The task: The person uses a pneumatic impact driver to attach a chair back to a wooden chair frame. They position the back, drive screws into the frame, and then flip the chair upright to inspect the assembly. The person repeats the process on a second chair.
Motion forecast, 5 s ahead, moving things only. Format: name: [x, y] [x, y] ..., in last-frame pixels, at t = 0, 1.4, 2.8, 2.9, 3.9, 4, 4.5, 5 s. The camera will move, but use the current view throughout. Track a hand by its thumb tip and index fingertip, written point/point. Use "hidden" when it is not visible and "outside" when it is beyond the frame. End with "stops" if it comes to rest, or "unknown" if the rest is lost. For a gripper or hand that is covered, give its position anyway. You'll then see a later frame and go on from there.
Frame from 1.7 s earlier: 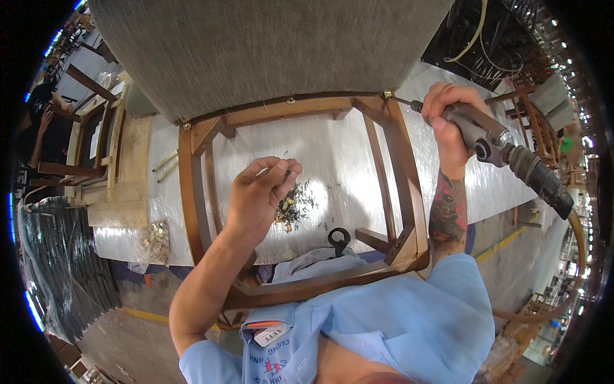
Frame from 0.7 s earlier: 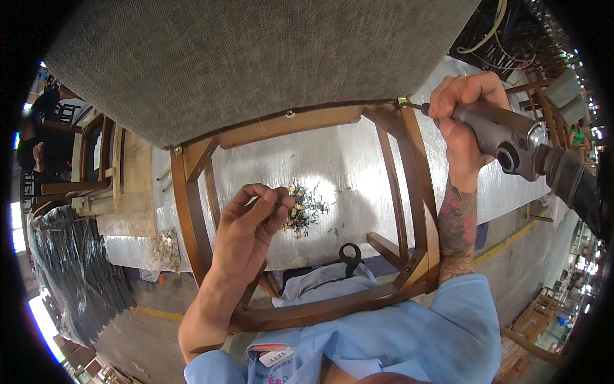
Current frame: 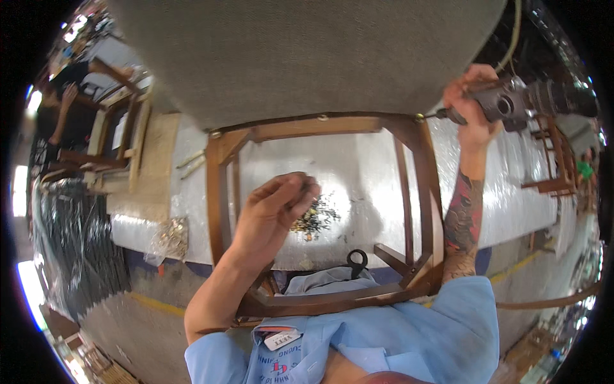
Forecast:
pneumatic impact driver: [501, 104] [535, 114] [472, 269] [472, 270] [473, 133] [464, 131] [380, 175] [270, 107]
left hand: [291, 184]/[301, 176] [305, 137]/[316, 153] [297, 152]/[307, 171] [296, 152]/[305, 170] [310, 174]/[300, 161] [309, 172]/[302, 161] [336, 181]/[336, 168] [358, 182]/[360, 184]
right hand: [457, 100]/[466, 76] [491, 111]/[490, 82] [411, 278]/[431, 237] [411, 278]/[431, 237] [410, 132]/[413, 91] [397, 130]/[398, 89] [299, 174]/[282, 114] [227, 132]/[212, 97]

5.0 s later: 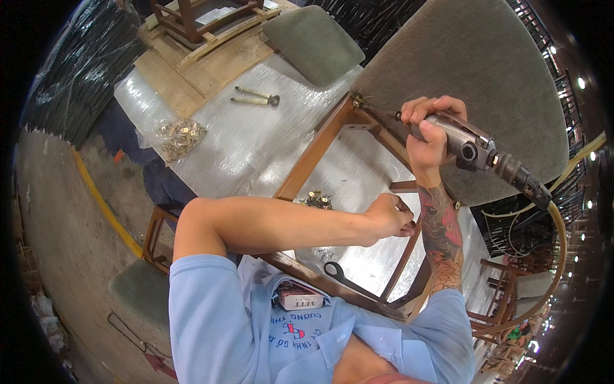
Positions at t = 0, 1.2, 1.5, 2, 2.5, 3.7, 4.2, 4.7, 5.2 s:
pneumatic impact driver: [465, 143] [439, 91] [431, 71] [469, 124] [485, 221] [476, 234] [490, 228] [494, 214] [493, 211]
left hand: [414, 214]/[408, 217] [405, 211]/[397, 222] [401, 193]/[393, 202] [385, 130]/[386, 132] [388, 131]/[383, 135] [393, 134]/[388, 144] [372, 154]/[371, 151] [391, 160]/[385, 169] [366, 188]/[369, 187]
right hand: [423, 124]/[437, 102] [397, 83]/[411, 68] [394, 70]/[398, 69] [435, 109]/[446, 104] [464, 197]/[478, 183] [451, 215]/[466, 197] [469, 205]/[484, 188] [475, 187]/[488, 171] [473, 182]/[486, 169]

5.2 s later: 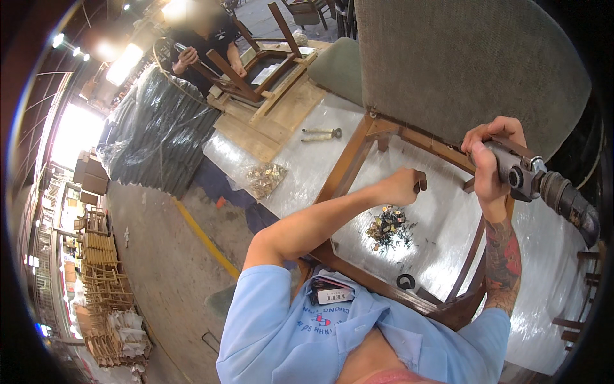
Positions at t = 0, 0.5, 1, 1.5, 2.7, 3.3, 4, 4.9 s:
pneumatic impact driver: [516, 169] [520, 139] [511, 129] [485, 105] [491, 98] [491, 114] [494, 105] [488, 105]
left hand: [415, 190]/[419, 189] [415, 205]/[419, 198] [414, 207]/[420, 200] [443, 217]/[444, 223] [444, 213]/[439, 214] [417, 226]/[414, 220] [400, 197]/[400, 193] [408, 198]/[402, 193]
right hand: [477, 144]/[488, 124] [483, 123]/[493, 110] [476, 118]/[483, 109] [469, 87]/[473, 96] [461, 105]/[464, 89] [462, 112]/[462, 86] [467, 101]/[460, 101] [467, 106]/[469, 98]

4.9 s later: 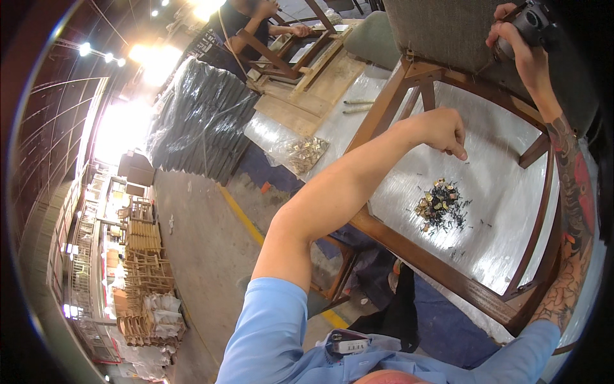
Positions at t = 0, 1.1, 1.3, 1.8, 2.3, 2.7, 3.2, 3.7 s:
right hand: [506, 30]/[505, 22] [506, 28]/[504, 16] [507, 29]/[506, 18] [501, 28]/[495, 28] [499, 26]/[493, 17] stops

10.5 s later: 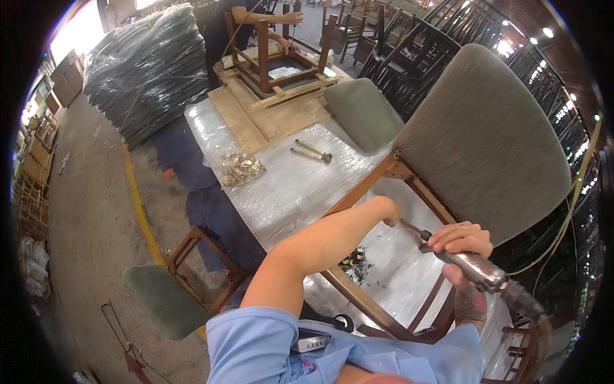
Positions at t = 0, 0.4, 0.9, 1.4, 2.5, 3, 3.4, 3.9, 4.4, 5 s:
pneumatic impact driver: [473, 267] [525, 341] [506, 351] [509, 318] [500, 264] [498, 275] [520, 347] [386, 383] [412, 325] hidden
left hand: [389, 226]/[384, 221] [388, 222]/[380, 217] [389, 222]/[376, 217] [389, 225]/[377, 218] [384, 214]/[376, 209] [384, 215]/[377, 209] [384, 225]/[379, 218] [342, 204]/[338, 183] [353, 224]/[334, 209] [353, 231]/[351, 213]
right hand: [446, 269]/[448, 249] [500, 357]/[503, 331] [457, 364]/[464, 326] [476, 343]/[468, 313] [505, 268]/[485, 267] [478, 310]/[468, 293] [495, 354]/[503, 319] [398, 380]/[396, 366] [465, 292]/[455, 286] [476, 246]/[468, 258]

